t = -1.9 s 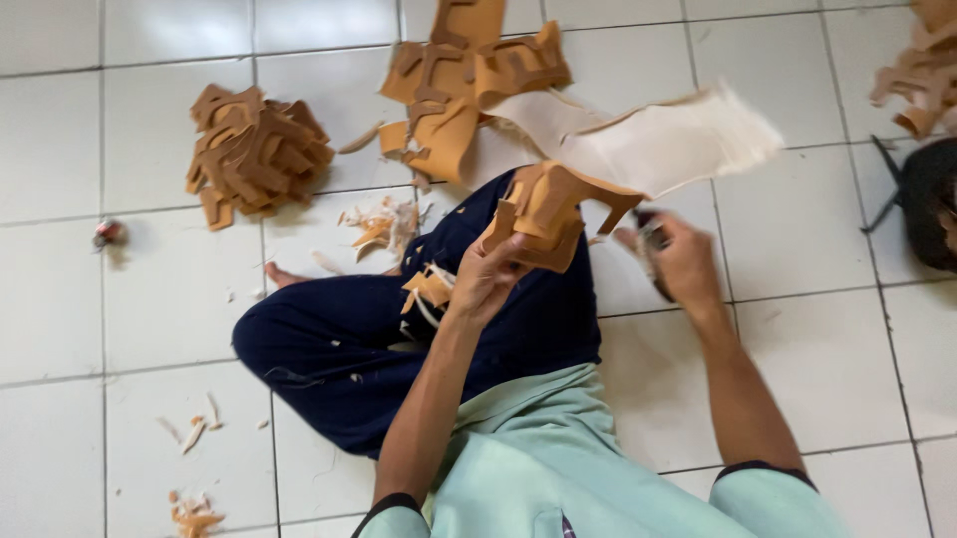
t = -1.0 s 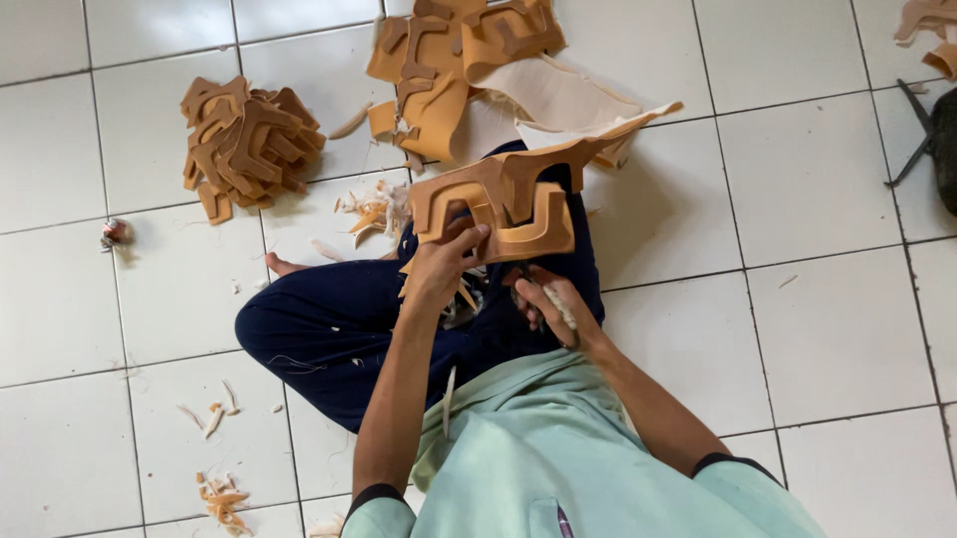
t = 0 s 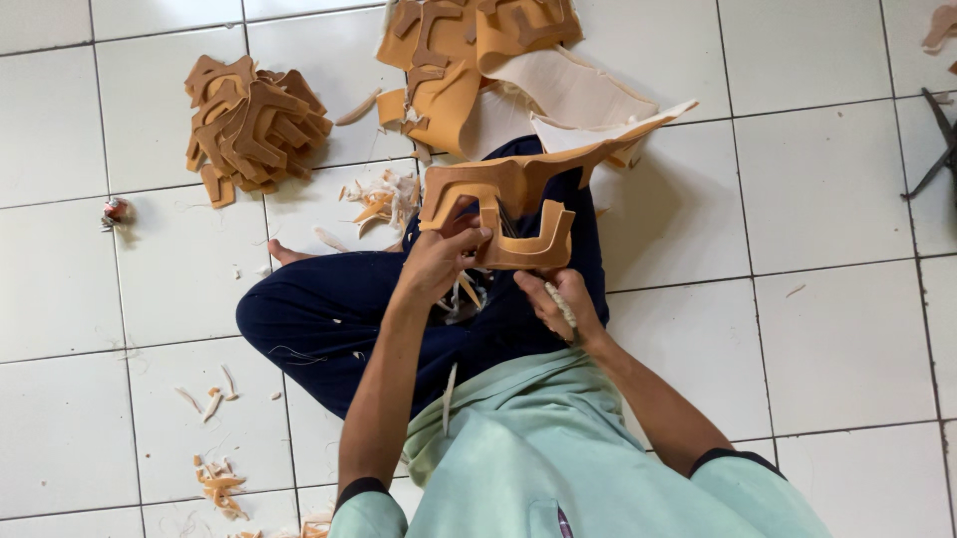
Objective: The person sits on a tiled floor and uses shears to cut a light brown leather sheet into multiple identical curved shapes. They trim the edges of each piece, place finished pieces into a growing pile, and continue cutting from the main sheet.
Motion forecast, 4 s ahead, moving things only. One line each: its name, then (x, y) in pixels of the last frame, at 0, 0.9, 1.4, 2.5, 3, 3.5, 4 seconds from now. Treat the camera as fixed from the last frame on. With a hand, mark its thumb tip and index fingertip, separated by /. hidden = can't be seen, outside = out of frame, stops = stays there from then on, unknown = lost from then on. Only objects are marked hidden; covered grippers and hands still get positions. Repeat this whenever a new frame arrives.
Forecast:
large metal shears with wrapped handle: (544, 284) (559, 222) (488, 266) (492, 283) (490, 292) (486, 273) (487, 274)
tan leather sheet with curved brown shapes: (526, 182) (521, 171) (570, 136) stops
curved brown leather piece: hidden hidden (366, 210) (369, 241) (403, 264) (428, 265) (410, 286)
left hand: (484, 231)/(481, 199) (468, 245)/(471, 238) (394, 231)/(387, 215) (418, 276)/(398, 218) (417, 267)/(417, 251) (403, 246)/(403, 223) (409, 264)/(416, 249)
right hand: (521, 276)/(526, 296) (544, 230)/(561, 233) (483, 272)/(476, 286) (485, 302)/(491, 302) (474, 305)/(457, 295) (469, 284)/(457, 275) (492, 292)/(491, 296)

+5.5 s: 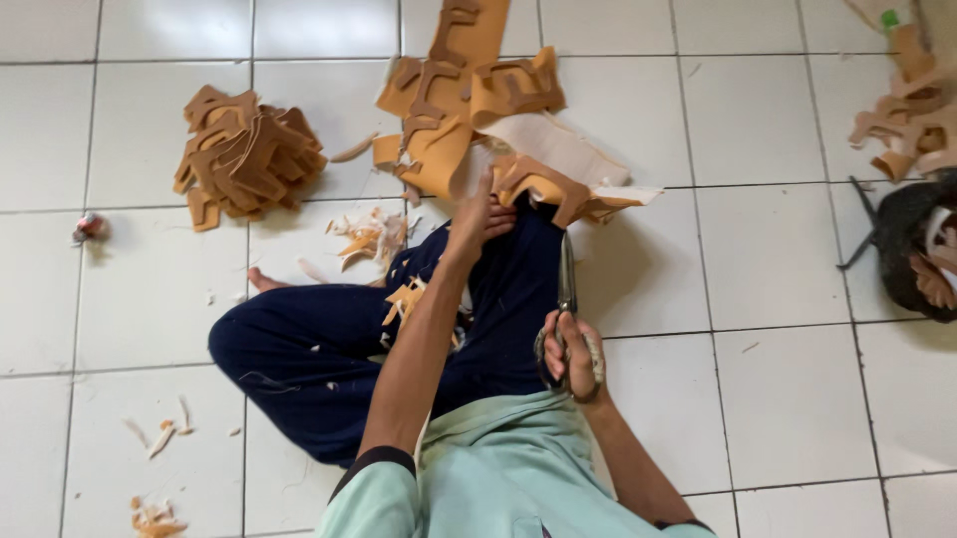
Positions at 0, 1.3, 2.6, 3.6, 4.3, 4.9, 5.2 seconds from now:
large metal shears with wrapped handle: (567, 311) (510, 335) (505, 377) (553, 341) (511, 353) (504, 329) (501, 316)
tan leather sheet with curved brown shapes: (561, 190) (502, 251) (502, 251) (502, 251) (496, 252) stops
left hand: (487, 169)/(501, 196) (418, 290)/(426, 286) (420, 323)/(440, 316) (428, 280)/(427, 276) (458, 252)/(448, 253) (454, 267)/(447, 261) (453, 262)/(445, 262)
right hand: (568, 313)/(548, 328) (508, 344)/(497, 356) (550, 379)/(503, 412) (580, 333)/(536, 359) (509, 358)/(502, 378) (494, 332)/(497, 359) (491, 319)/(488, 335)

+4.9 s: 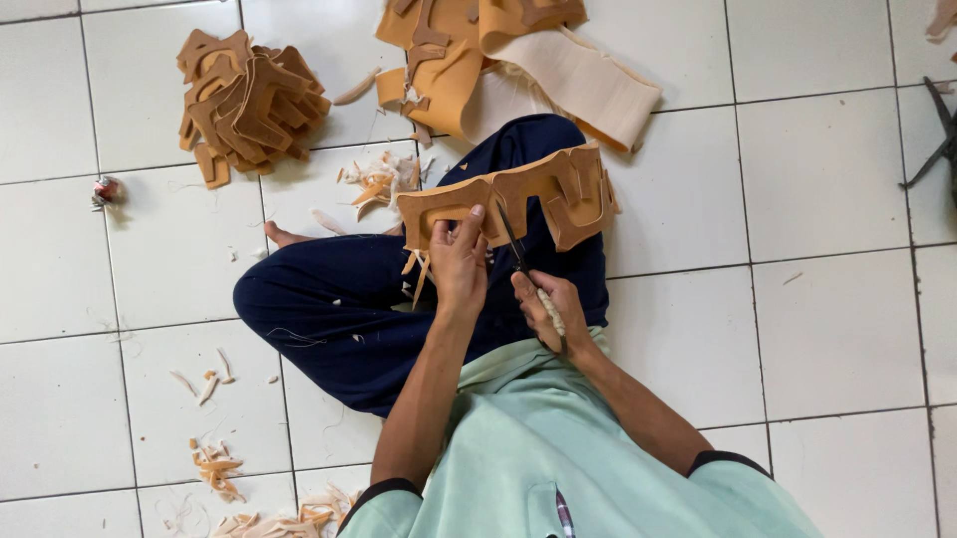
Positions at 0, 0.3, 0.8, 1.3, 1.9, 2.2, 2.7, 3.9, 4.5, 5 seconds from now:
large metal shears with wrapped handle: (526, 272) (522, 258) (519, 262) (526, 272) (532, 278) (524, 273) (530, 270) (617, 250) (570, 215) (532, 272)
tan leather sheet with curved brown shapes: (516, 197) (514, 194) (551, 196) (551, 196) (551, 196) (551, 196) (551, 196) (552, 198) (507, 179) (489, 162)
curved brown leather piece: hidden hidden (426, 218) (425, 210) (457, 235) (458, 241) (459, 263) (240, 96) stops
left hand: (471, 210)/(464, 204) (469, 205)/(461, 205) (456, 220)/(452, 211) (464, 244)/(455, 206) (466, 235)/(464, 217) (451, 219)/(448, 195) (463, 236)/(462, 214) (558, 223)/(557, 227) (473, 212)/(477, 206) (473, 189)/(463, 175)
right hand: (515, 275)/(521, 303) (512, 261)/(509, 278) (514, 273)/(513, 286) (532, 283)/(517, 289) (525, 288)/(517, 297) (525, 288)/(523, 303) (533, 287)/(522, 292) (594, 245)/(591, 250) (551, 231)/(572, 188) (537, 272)/(513, 282)

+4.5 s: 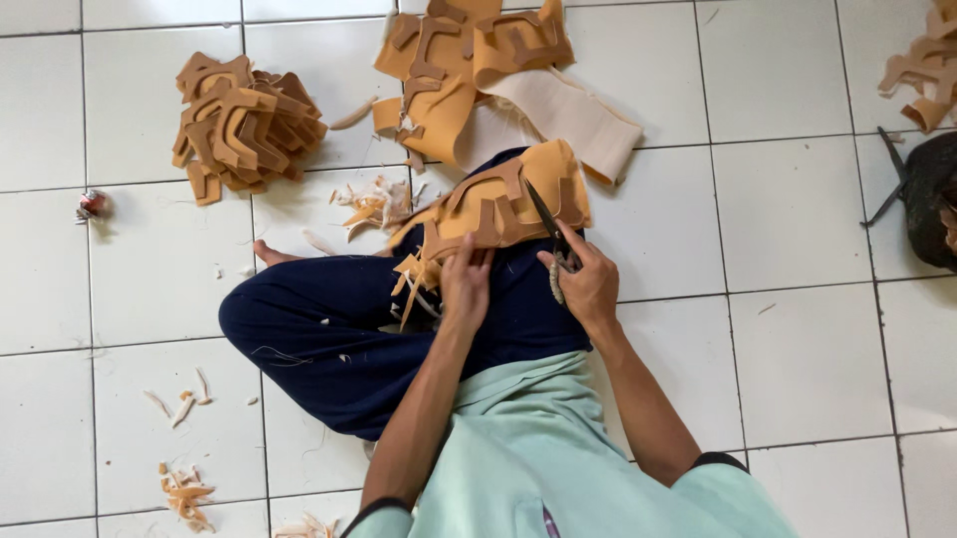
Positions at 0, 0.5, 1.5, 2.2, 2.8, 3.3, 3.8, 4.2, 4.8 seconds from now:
large metal shears with wrapped handle: (556, 242) (520, 296) (525, 275) (560, 252) (587, 248) (556, 252) (540, 268) (577, 268) (541, 295)
tan leather sheet with curved brown shapes: (496, 206) (480, 189) (485, 197) (491, 168) (500, 178) (476, 190) (466, 196) (528, 61) (503, 198)
left hand: (462, 236)/(466, 231) (463, 215)/(454, 201) (458, 222)/(458, 209) (482, 200)/(485, 199) (485, 198)/(484, 193) (459, 224)/(460, 213) (439, 219)/(445, 211) (505, 107)/(520, 86) (480, 231)/(482, 211)
right hand: (538, 257)/(559, 216) (524, 296)/(501, 306) (531, 282)/(513, 300) (570, 255)/(541, 269) (582, 253)/(577, 274) (556, 259)/(552, 279) (529, 282)/(538, 289) (579, 282)/(545, 278) (554, 283)/(520, 306)

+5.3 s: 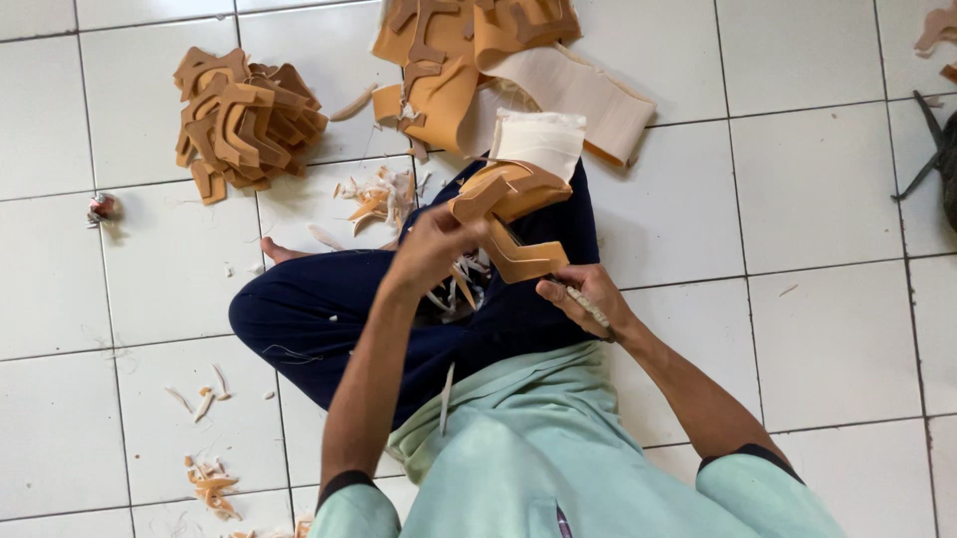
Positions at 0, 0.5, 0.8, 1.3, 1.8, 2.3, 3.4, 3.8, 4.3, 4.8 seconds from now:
large metal shears with wrapped handle: (562, 287) (560, 290) (549, 297) (525, 300) (529, 291) (530, 289) (483, 275) (468, 249) (483, 243) (488, 258)
tan leather sheet with curved brown shapes: (516, 191) (484, 171) (474, 191) (466, 202) (466, 211) (447, 214) (348, 205) stops
curved brown leather piece: hidden hidden hidden hidden hidden hidden (401, 204) (377, 192) (352, 209) (363, 215)
left hand: (485, 221)/(494, 209) (449, 203)/(451, 172) (472, 215)/(469, 184) (467, 228)/(460, 204) (481, 240)/(469, 210) (444, 246)/(441, 209) (382, 221)/(390, 211) (385, 196)/(384, 184) (385, 217)/(370, 190) (408, 248)/(389, 206)
right hand: (537, 286)/(556, 300) (563, 294)/(546, 315) (572, 284)/(527, 318) (511, 295)/(497, 303) (510, 279)/(501, 291) (516, 289)/(508, 300) (483, 274)/(478, 293) (461, 258)/(456, 262) (478, 253)/(480, 269) (485, 272)/(486, 280)

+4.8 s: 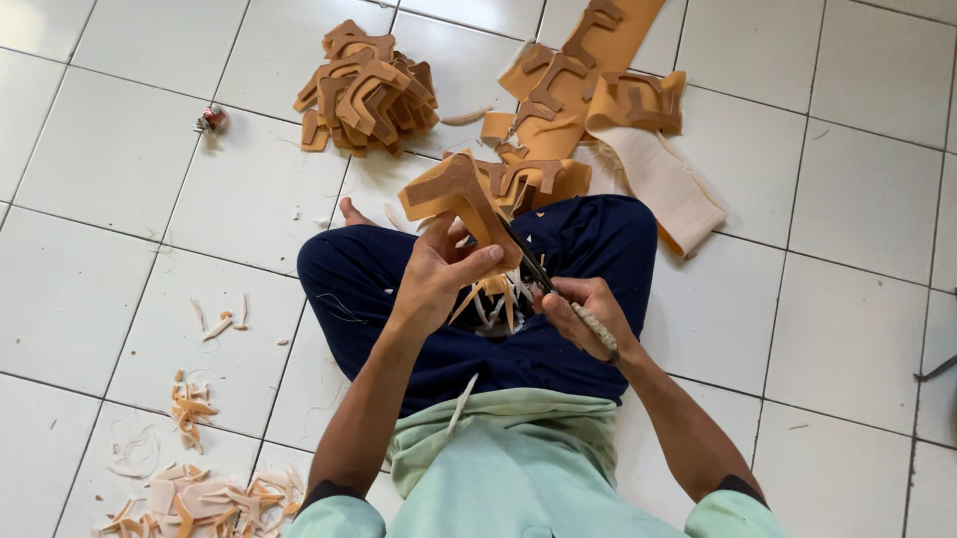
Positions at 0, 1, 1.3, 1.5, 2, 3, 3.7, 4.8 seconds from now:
large metal shears with wrapped handle: (549, 287) (544, 289) (551, 294) (555, 300) (553, 298) (549, 279) (555, 295) (573, 273)
curved brown leather piece: (464, 205) (505, 268) (482, 278) (475, 280) (513, 283) (524, 289) (501, 293) (446, 205)
left hand: (494, 247)/(486, 206) (496, 239)/(499, 218) (491, 250)/(496, 227) (489, 254)/(492, 236) (506, 248)/(493, 249) (515, 250)/(499, 256) (508, 259)/(495, 256) (429, 193)/(413, 167)
right hand: (546, 297)/(535, 307) (539, 291)/(517, 294) (554, 308)/(532, 306) (542, 309)/(547, 319) (521, 307)/(529, 280) (518, 305)/(527, 279) (534, 297)/(537, 293) (563, 272)/(553, 293)

